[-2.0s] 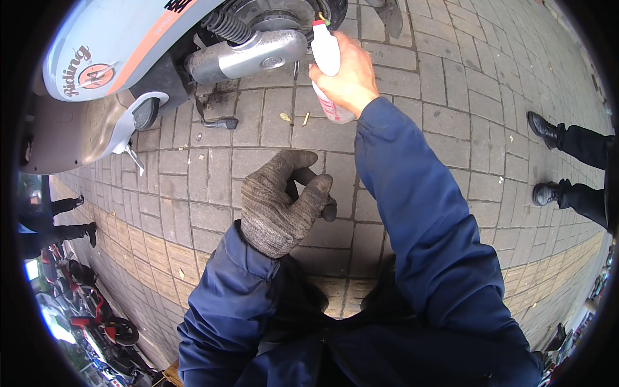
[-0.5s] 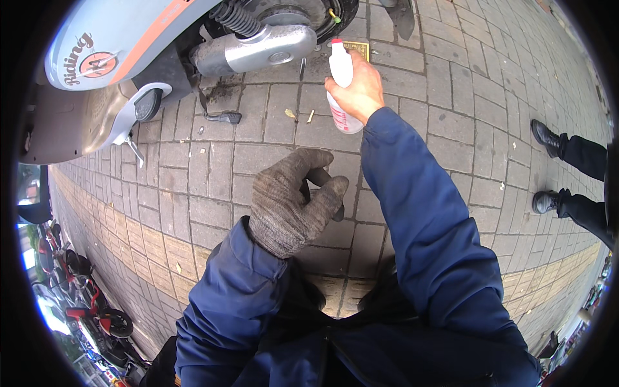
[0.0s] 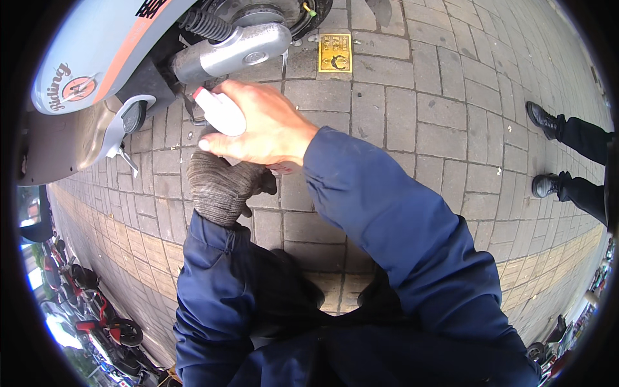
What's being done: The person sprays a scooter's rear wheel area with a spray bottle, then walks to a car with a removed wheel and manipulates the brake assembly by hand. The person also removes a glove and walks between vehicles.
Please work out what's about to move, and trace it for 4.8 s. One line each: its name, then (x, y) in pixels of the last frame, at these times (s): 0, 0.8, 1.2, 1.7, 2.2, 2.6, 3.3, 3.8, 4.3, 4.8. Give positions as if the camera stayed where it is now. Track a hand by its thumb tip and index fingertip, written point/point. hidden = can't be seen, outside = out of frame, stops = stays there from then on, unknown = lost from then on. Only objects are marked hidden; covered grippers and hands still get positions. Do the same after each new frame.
white spray bottle with red nozzle: (232, 124) (238, 156) (211, 173) (235, 170) (292, 165) (279, 171) hidden hidden hidden hidden
scooter rear wheel with black tire: (269, 13) (269, 13) (257, 15) (266, 13) (266, 13) (266, 13) hidden hidden hidden hidden
left hand: (252, 149)/(233, 129) (250, 162)/(227, 144) (226, 188)/(202, 166) (250, 184)/(225, 156) (302, 175)/(285, 146) (292, 180)/(273, 157) unknown
right hand: (210, 148)/(228, 101) (256, 40)/(263, 10) outside (326, 108)/(331, 93) (344, 136)/(345, 120) (360, 174)/(362, 157) unknown

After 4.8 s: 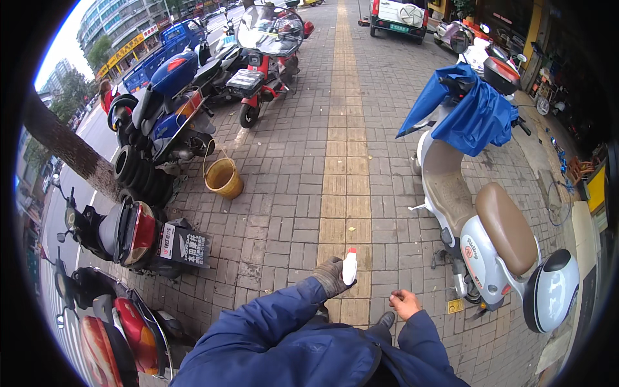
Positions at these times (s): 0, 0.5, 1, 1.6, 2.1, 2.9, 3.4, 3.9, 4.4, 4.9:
white spray bottle with red nozzle: (349, 269) (317, 216) (315, 146) (340, 79) (377, 76) (334, 166) (286, 245) (232, 310) (224, 367) outside
left hand: (351, 279)/(350, 269) (323, 231)/(322, 219) (320, 165)/(313, 153) (342, 104)/(345, 101) (364, 101)/(378, 101) (341, 131)/(335, 132) (328, 158)/(328, 156) (392, 266)/(386, 265) (376, 325)/(378, 315) outside
right hand: (392, 298)/(392, 296) (309, 224)/(317, 218) (314, 135)/(319, 137) (335, 78)/(340, 80) (372, 72)/(375, 77) (344, 162)/(344, 173) (295, 248)/(293, 256) (235, 321)/(231, 321) (228, 379)/(225, 375) outside

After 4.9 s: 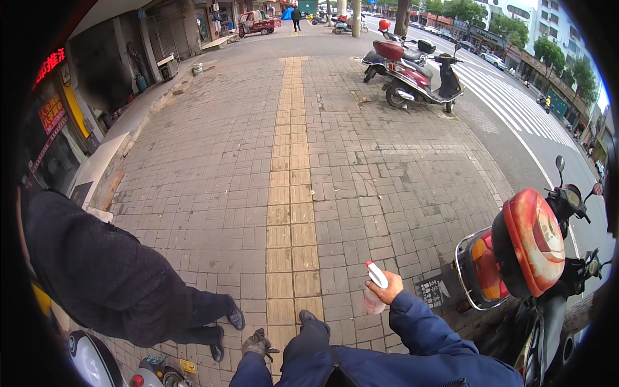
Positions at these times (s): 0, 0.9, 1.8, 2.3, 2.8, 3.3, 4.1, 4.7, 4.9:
white spray bottle with red nozzle: (375, 290) (294, 168) (176, 178) (107, 231) (100, 257) (79, 289) (65, 289) (67, 319) (67, 332)
left hand: (259, 335)/(264, 338) (210, 270)/(208, 268) (177, 292)/(180, 291) (165, 308)/(168, 307) (137, 325)/(140, 327) (120, 317)/(123, 321) (99, 347)/(99, 346) (113, 370)/(111, 370) (107, 372)/(107, 374)
right hand: (367, 283)/(374, 280) (285, 164)/(291, 163) (169, 181)/(171, 179) (104, 234)/(104, 233) (99, 262)/(99, 262) (77, 293)/(77, 294) (63, 291)/(64, 289) (66, 321)/(66, 320) unknown

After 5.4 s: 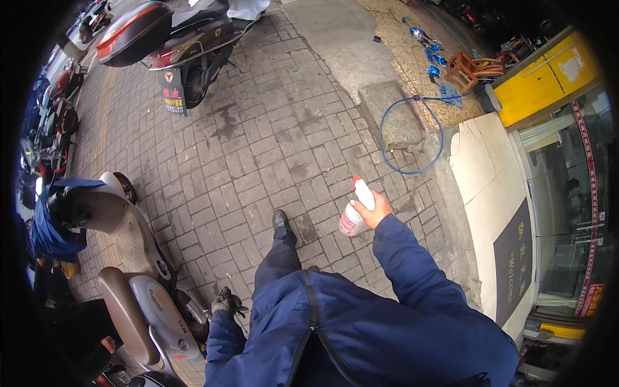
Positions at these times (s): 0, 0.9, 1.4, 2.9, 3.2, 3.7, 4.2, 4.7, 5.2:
white spray bottle with red nozzle: (356, 211) (420, 108) (443, 74) (478, 27) (483, 30) (493, 40) (492, 60) (492, 61) (507, 49)
left hand: (228, 287)/(231, 291) (282, 98)/(283, 100) (341, 47)/(343, 46) outside outside (461, 9)/(461, 9) (471, 18)/(469, 16) (474, 19)/(473, 17) (480, 23)/(478, 21)
right hand: (353, 204)/(360, 197) (421, 94)/(425, 102) (445, 64)/(448, 71) (480, 23)/(483, 28) (487, 27)/(490, 31) (496, 38)/(498, 43) (495, 59)/(495, 63) (496, 61)/(496, 63) (509, 47)/(510, 49)

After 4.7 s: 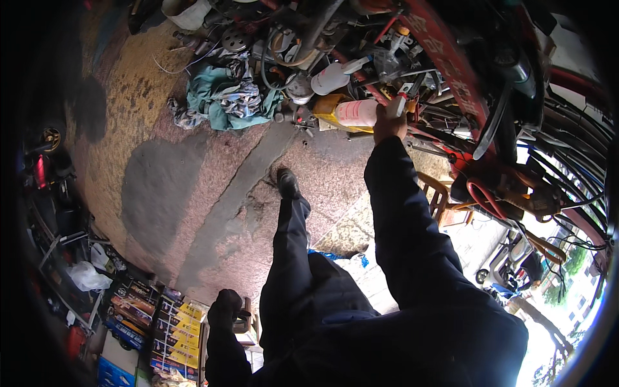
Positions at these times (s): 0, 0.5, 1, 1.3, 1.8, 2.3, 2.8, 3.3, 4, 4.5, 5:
white spray bottle with red nozzle: (366, 113) (393, 89) (391, 48) (391, 48) (391, 48) hidden hidden hidden hidden hidden hidden
blue air hose: (463, 200) (463, 200) (463, 200) (463, 200) (463, 200) (463, 200) (589, 191) (563, 247) (532, 308) (525, 298) (519, 304)
left hand: (226, 295)/(233, 307) (232, 287)/(238, 298) (225, 292)/(234, 296) (364, 292)/(348, 260) (466, 308)/(477, 293) unknown
right hand: (379, 105)/(395, 109) (417, 89)/(445, 95) (387, 84)/(435, 69) (394, 285)/(389, 216) (459, 322)/(460, 307) (428, 321)/(424, 317) (457, 310)/(452, 307) (447, 305)/(442, 303) (522, 294)/(529, 289) (523, 291)/(521, 290) (517, 298)/(516, 296)

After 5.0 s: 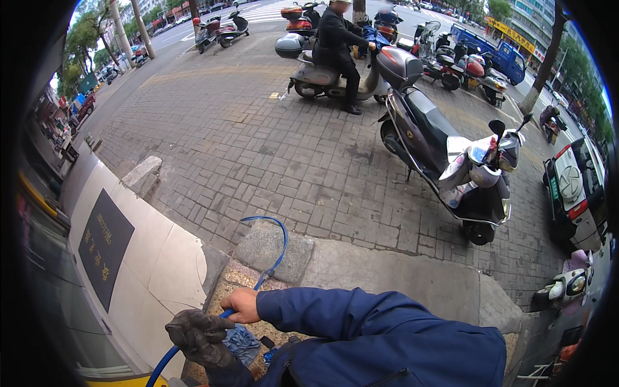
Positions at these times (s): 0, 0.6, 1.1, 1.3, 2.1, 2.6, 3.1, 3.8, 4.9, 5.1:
blue air hose: (226, 313) (238, 303) (236, 308) (233, 311) (232, 332) (224, 337) (227, 339) (229, 337) outside outside
left hand: (191, 326)/(197, 321) (204, 320)/(201, 308) (210, 323)/(204, 313) (213, 327)/(209, 318) (208, 345)/(207, 335) (201, 352)/(208, 342) (203, 350)/(207, 343) (203, 355)/(206, 348) outside outside
right hand: (229, 320)/(231, 313) (233, 317)/(238, 307) (231, 319)/(235, 310) (227, 322)/(233, 313) (240, 339)/(239, 332) (234, 340)/(231, 334) (237, 343)/(234, 336) (241, 340)/(243, 332) (202, 382)/(202, 376) outside

